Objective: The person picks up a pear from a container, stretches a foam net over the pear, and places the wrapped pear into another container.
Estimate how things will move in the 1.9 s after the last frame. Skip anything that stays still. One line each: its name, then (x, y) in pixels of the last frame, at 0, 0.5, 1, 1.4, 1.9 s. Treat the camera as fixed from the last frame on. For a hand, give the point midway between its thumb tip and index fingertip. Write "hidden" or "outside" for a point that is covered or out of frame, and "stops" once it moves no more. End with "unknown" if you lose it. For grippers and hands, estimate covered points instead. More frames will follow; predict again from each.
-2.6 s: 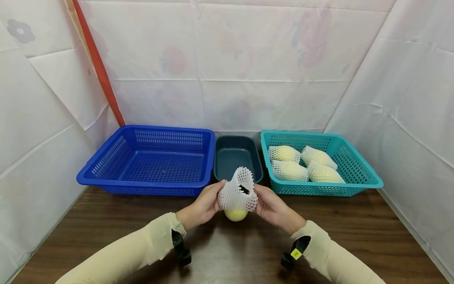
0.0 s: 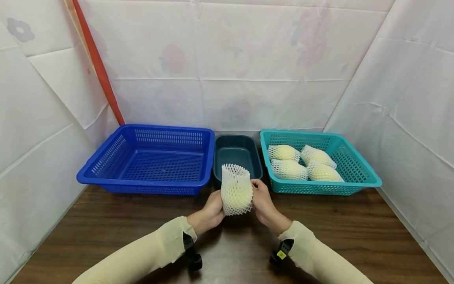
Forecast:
yellow-green pear: (238, 195) (239, 195) (240, 194) (242, 192) (276, 158)
white foam net sleeve: (236, 190) (237, 190) (238, 190) (240, 188) (274, 154)
left hand: (228, 188) (230, 187) (231, 188) (233, 186) (222, 176)
right hand: (240, 183) (240, 184) (232, 191) (234, 189) (268, 157)

